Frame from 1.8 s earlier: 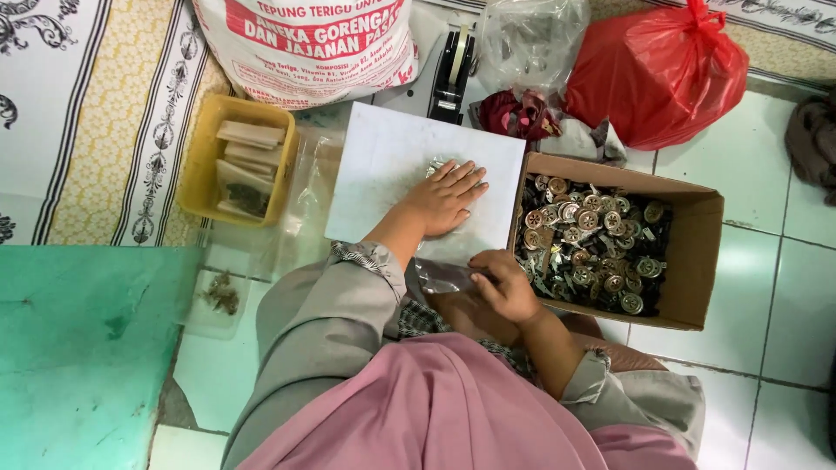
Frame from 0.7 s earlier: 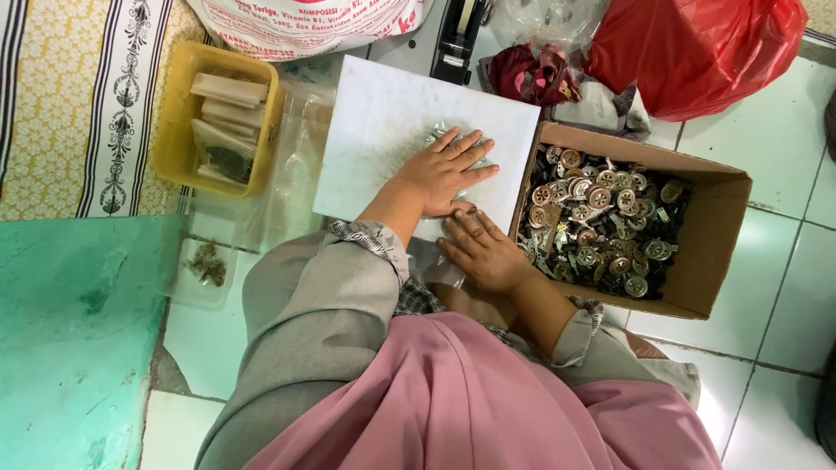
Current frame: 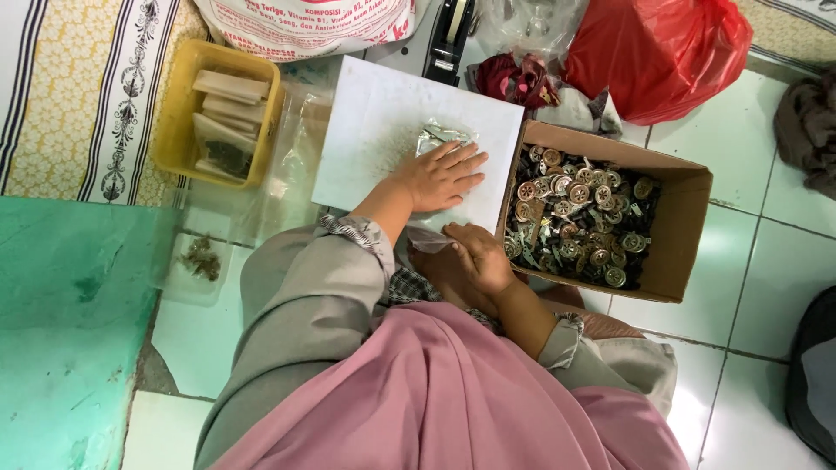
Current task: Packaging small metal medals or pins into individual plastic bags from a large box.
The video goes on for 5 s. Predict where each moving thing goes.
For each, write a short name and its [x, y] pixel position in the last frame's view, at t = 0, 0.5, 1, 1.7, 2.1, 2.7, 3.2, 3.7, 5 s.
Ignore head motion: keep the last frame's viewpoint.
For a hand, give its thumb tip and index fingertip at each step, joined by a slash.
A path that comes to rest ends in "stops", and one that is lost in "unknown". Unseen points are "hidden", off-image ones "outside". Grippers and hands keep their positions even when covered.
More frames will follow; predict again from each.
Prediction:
small clear plastic bag of metal pieces: [441, 183] [440, 169] [436, 170] [429, 170] [426, 173] [429, 173] [426, 176] stops
left hand: [460, 201]/[477, 177] [430, 243]/[436, 213] [415, 204]/[407, 209] [423, 215]/[417, 218] [425, 218]/[422, 217] [408, 194]/[411, 193] [418, 209]/[409, 211] [412, 206]/[414, 191] [413, 205]/[408, 207]
right hand: [452, 245]/[447, 226] [458, 221]/[452, 215] [459, 206]/[471, 188] [451, 211]/[450, 201] [448, 225]/[447, 219] [448, 211]/[459, 197] [435, 221]/[442, 210] [453, 214]/[457, 202] [442, 214]/[454, 200]

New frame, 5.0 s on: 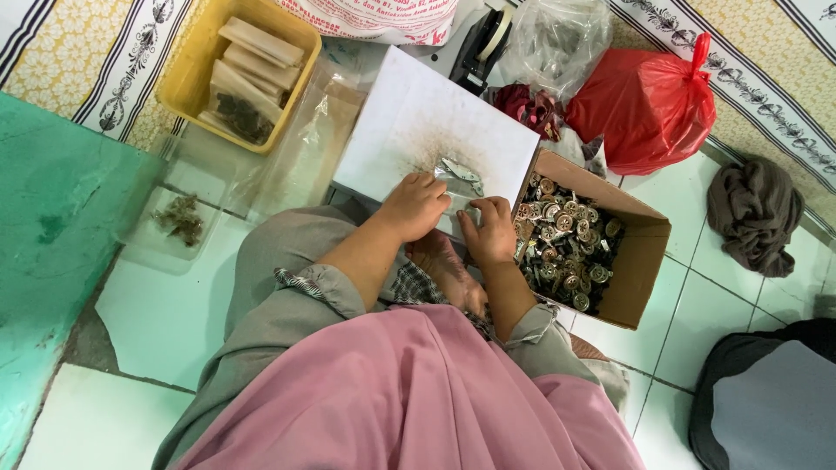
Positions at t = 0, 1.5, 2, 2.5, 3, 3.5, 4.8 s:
small clear plastic bag of metal pieces: [458, 183] [459, 181] [460, 181] [459, 182] [458, 198] [457, 203] [461, 206]
left hand: [443, 202]/[439, 203] [442, 200]/[437, 202] [442, 209]/[439, 202] [443, 199]/[438, 201] [442, 217]/[439, 213] [442, 194]/[448, 190] [448, 236]/[464, 197]
right hand: [460, 216]/[474, 205] [457, 222]/[470, 206] [460, 217]/[470, 206] [458, 220]/[471, 205] [463, 229]/[466, 226] [472, 217]/[476, 209] [473, 211]/[483, 200]

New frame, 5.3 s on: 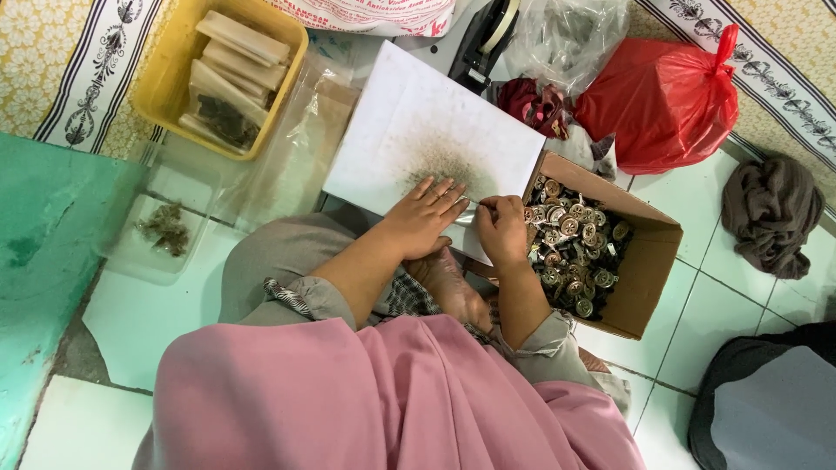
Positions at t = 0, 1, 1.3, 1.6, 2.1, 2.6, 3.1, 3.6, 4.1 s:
small clear plastic bag of metal pieces: [462, 208] [461, 208] [462, 206] [463, 204] [464, 203] [470, 195] [475, 193] stops
left hand: [448, 239]/[465, 198] [450, 234]/[466, 197] [451, 233]/[467, 195] [448, 235]/[467, 193] [450, 228]/[470, 186] [452, 225]/[468, 187] [456, 222]/[471, 183] stops
right hand: [479, 211]/[483, 205] [481, 210]/[483, 205] [482, 209]/[484, 204] [479, 209]/[482, 202] [483, 206]/[484, 205] [516, 103]/[518, 97] [489, 77]/[492, 80] [500, 72]/[502, 76] [493, 96]/[497, 99]

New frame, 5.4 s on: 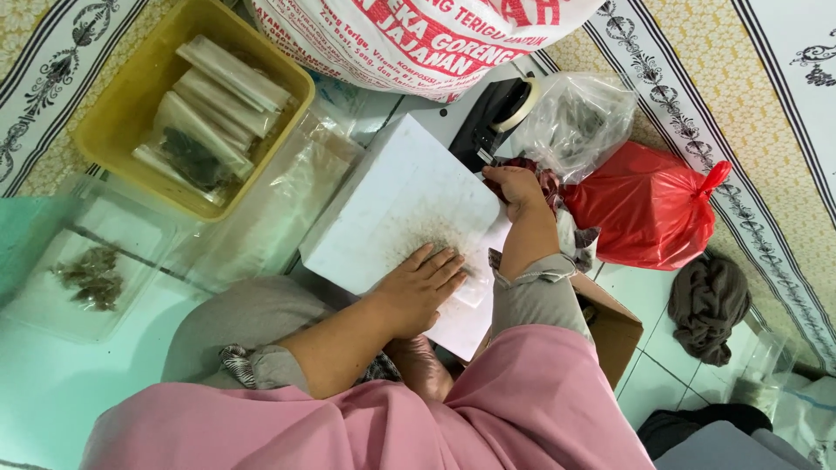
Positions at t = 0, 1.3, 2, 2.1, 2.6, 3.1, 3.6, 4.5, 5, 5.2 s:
small clear plastic bag of metal pieces: [465, 286] [465, 284] [463, 284] [457, 285] [454, 296] [454, 302] [456, 302] [456, 294] [455, 300] [457, 303]
small piece of clear tape: [482, 168] [479, 171] [520, 211] [504, 254] [459, 297] [459, 297] [464, 300] [462, 289] hidden hidden
left hand: [433, 315]/[459, 276] [433, 313]/[459, 274] [430, 312]/[457, 275] [429, 313]/[454, 276] [430, 316]/[449, 297] [435, 318]/[450, 306] [436, 332]/[458, 307] [436, 326]/[456, 307] [440, 315]/[445, 313] [440, 316]/[451, 309]
right hand: [483, 169]/[486, 173] [480, 172]/[484, 176] [527, 210]/[522, 213] [515, 245]/[506, 251] [471, 312]/[468, 301] [468, 311]/[465, 299] [470, 313]/[469, 304] [480, 311]/[470, 292] [453, 322]/[462, 308] [462, 318]/[463, 312]

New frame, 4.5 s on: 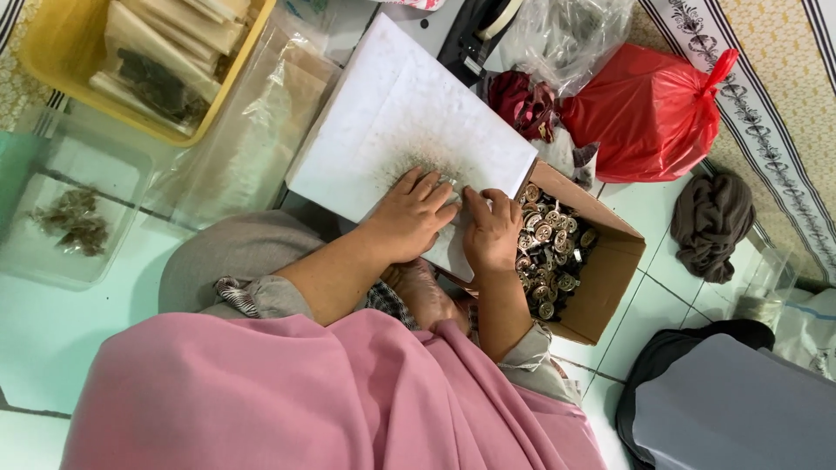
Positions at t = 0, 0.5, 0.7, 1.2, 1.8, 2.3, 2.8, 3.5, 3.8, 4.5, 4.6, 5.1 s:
small clear plastic bag of metal pieces: [451, 200] [451, 205] [453, 207] [448, 219] [421, 219] [294, 171] [141, 62] [127, 50] stops
left hand: [434, 227]/[451, 204] [435, 210]/[440, 207] [435, 212]/[445, 203] [445, 230]/[456, 191] [421, 256]/[415, 221] [262, 187]/[227, 148] [154, 120]/[111, 107] [123, 110]/[88, 92] [269, 133]/[235, 93] [424, 277]/[437, 246] [435, 278]/[450, 243] [466, 240]/[472, 215]
right hand: [475, 210]/[464, 192] [450, 224]/[457, 207] [458, 216]/[458, 209] [468, 237]/[472, 231] [429, 263]/[441, 240] [311, 206]/[318, 184] [158, 77]/[161, 41] [157, 88]/[123, 63] [263, 125]/[244, 104] [386, 258]/[386, 246] [412, 245]/[413, 238] [510, 125]/[508, 120]

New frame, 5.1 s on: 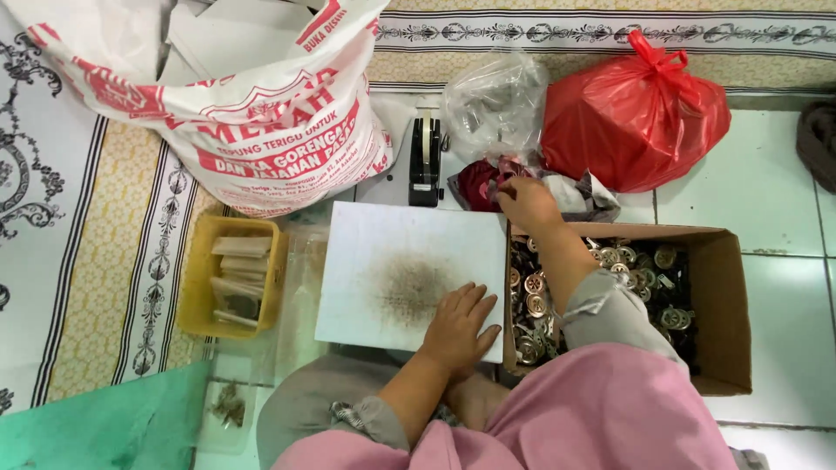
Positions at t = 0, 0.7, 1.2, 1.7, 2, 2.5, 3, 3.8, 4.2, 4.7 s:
maroon cloth rag: [489, 183] [486, 255] [512, 341] [519, 335] [518, 400] [581, 447] [553, 404] [535, 396] [520, 389] [515, 388]
left hand: [500, 325]/[495, 297] [484, 301]/[485, 280] [470, 350]/[500, 333] [511, 397]/[524, 381] [489, 349]/[510, 345] [583, 438]/[590, 381] [532, 382]/[554, 358] [522, 380]/[523, 400] [510, 375]/[518, 392] [508, 387]/[504, 385]
right hand: [499, 193]/[503, 188] [496, 304]/[506, 304] [491, 399]/[495, 344] [527, 356]/[527, 333] [534, 451]/[528, 433] [580, 382]/[574, 380] [566, 396]/[557, 365] [542, 389]/[542, 380] [526, 393]/[525, 375] [508, 386]/[511, 380]

